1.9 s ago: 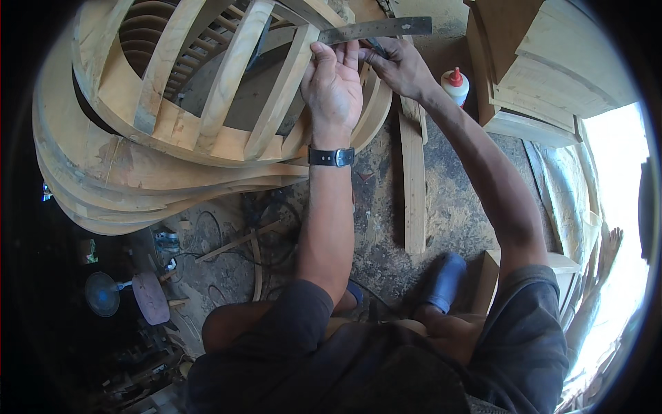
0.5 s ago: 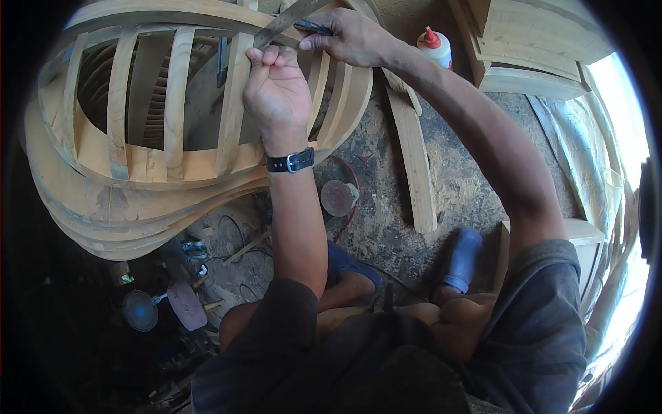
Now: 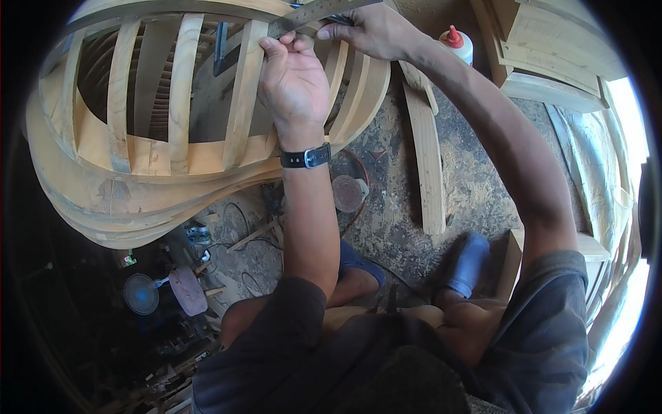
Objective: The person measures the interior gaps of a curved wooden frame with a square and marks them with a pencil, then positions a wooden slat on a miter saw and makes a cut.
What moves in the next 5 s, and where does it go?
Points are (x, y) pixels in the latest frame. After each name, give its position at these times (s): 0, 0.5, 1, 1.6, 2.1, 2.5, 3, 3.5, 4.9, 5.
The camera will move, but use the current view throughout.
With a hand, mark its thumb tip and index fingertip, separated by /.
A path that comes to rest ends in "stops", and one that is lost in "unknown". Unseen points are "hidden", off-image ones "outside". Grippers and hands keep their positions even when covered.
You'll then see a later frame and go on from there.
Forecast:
black pen: (339, 20) (342, 16) (341, 15) (355, 16) (346, 19) stops
left hand: (267, 36)/(274, 25) (268, 35)/(274, 27) (278, 33)/(275, 16) (272, 35)/(273, 24) (273, 36)/(276, 23) (275, 36)/(277, 29) (274, 31)/(284, 10) (277, 29)/(279, 19) (274, 26)/(277, 15) (272, 27)/(276, 14)
right hand: (327, 33)/(303, 19) (327, 34)/(307, 17) (326, 33)/(309, 14) (329, 30)/(322, 12) (324, 30)/(299, 13) (325, 30)/(309, 14) (327, 29)/(304, 13) (324, 29)/(302, 12) (327, 31)/(309, 13) (327, 31)/(309, 13)

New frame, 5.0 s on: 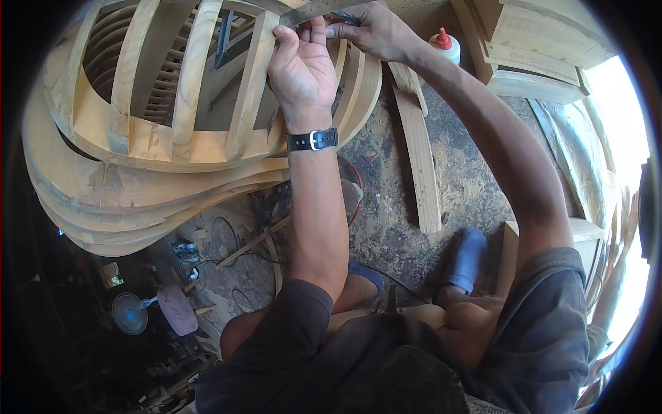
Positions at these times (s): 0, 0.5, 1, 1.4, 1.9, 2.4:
black pen: (345, 18) (345, 16) (318, 17) (315, 18) (371, 2) outside
left hand: (278, 23)/(282, 12) (276, 23)/(281, 10) (261, 29)/(267, 8) (262, 37)/(262, 12) (267, 32)/(265, 10) (277, 33)/(284, 18)
right hand: (327, 32)/(310, 14) (328, 31)/(312, 15) (311, 36)/(303, 22) (311, 39)/(302, 28) (359, 11)/(342, 2) outside

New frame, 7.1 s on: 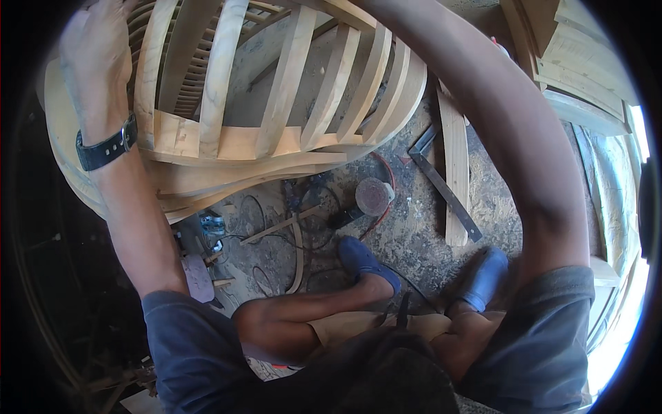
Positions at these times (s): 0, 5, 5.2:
black pen: hidden (463, 81) (449, 74)
long wooden slat: (310, 3) (231, 20) (144, 143)
right hand: outside (399, 62)/(417, 18) (365, 105)/(368, 38)

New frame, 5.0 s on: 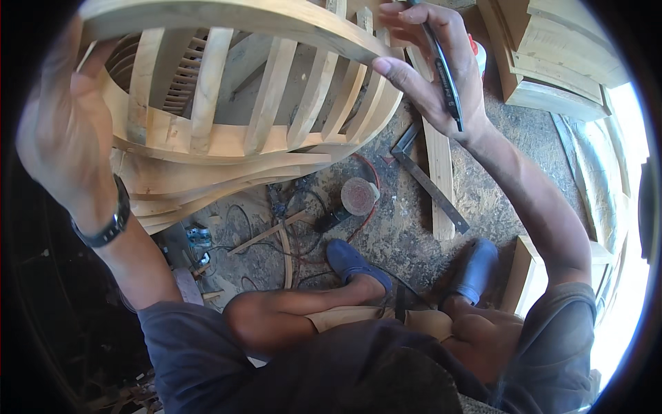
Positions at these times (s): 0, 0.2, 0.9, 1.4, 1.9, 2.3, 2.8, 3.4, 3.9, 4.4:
metal try square: (422, 181) (422, 181) (418, 230) (417, 169) (440, 156) (252, 82) (218, 141) (226, 131) stops
black pen: (443, 70) (429, 59) (342, 216) (437, 179) (504, 134) (544, 102) (402, 136) (402, 120) (402, 111) (403, 114)
long wooden slat: (233, 13) (147, 118) (276, 233) (258, 175) (236, 175) (248, 183) (264, 180) stops
right hand: (383, 56)/(399, 15) (354, 90)/(357, 29) (309, 211)/(286, 197) (442, 199)/(433, 181) (492, 142)/(492, 133) (429, 95)/(443, 93) (309, 144)/(326, 111) (312, 125)/(322, 99) stops

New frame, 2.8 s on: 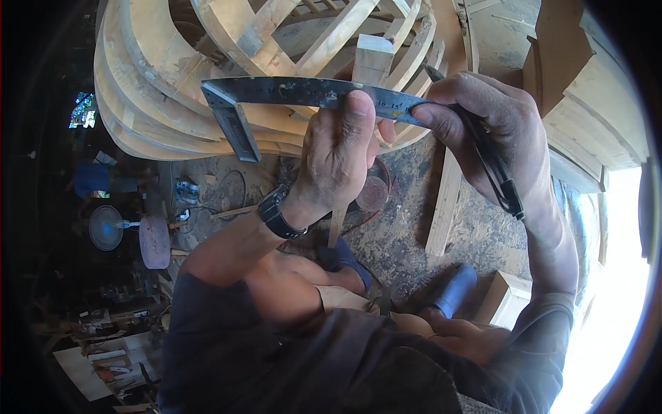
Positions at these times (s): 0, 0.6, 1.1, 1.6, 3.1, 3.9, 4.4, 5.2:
metal try square: (305, 92) (312, 87) (313, 84) (312, 85) (313, 75) (307, 69) (304, 73) (313, 71)
black pen: (481, 140) (484, 131) (487, 126) (487, 127) (491, 124) (491, 126) (496, 130) (525, 122)
long wooden slat: (359, 135) (361, 135) (362, 132) (362, 134) (363, 141) (358, 153) stops
left hand: (358, 91)/(385, 76) (360, 89)/(385, 84) (367, 88)/(393, 80) (372, 90)/(391, 87) (367, 90)/(396, 93) (369, 84)/(391, 98) (359, 78)/(384, 95) (365, 83)/(384, 100)
right hand: (422, 121)/(437, 106) (426, 110)/(436, 97) (426, 105)/(436, 97) (427, 107)/(437, 98) (425, 107)/(430, 93) (417, 99)/(440, 98) (414, 99)/(437, 101) (466, 110)/(477, 88)

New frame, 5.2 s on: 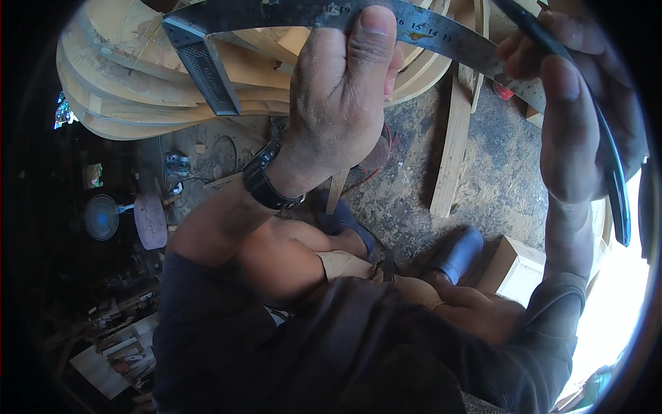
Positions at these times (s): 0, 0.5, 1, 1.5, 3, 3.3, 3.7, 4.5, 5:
metal try square: (300, 12) (300, 11) (297, 11) (302, 12) (217, 134) (201, 162) (151, 192) (151, 227) (158, 279)
black pen: (584, 88) (558, 93) (550, 90) (553, 89) (341, 146) (268, 168) (180, 184) (166, 200) (164, 240)
long wooden slat: (362, 101) (365, 101) (363, 100) (368, 101) (156, 269) (159, 262) (153, 239) (157, 264) (177, 308)
left hand: (371, 15)/(393, 40) (380, 13)/(402, 40) (372, 16)/(406, 39) (374, 27)/(404, 40) (109, 259)/(101, 253) (137, 243)/(129, 241) (143, 222)/(139, 220) (148, 250)/(146, 257) (166, 295)/(166, 302)
right hand: (514, 57)/(525, 33) (487, 47)/(490, 19) (471, 49)/(477, 11) (455, 43)/outside (322, 145)/(291, 121) (261, 173)/(239, 157) (182, 188)/(169, 177) (163, 204)/(161, 200) (170, 250)/(169, 248)

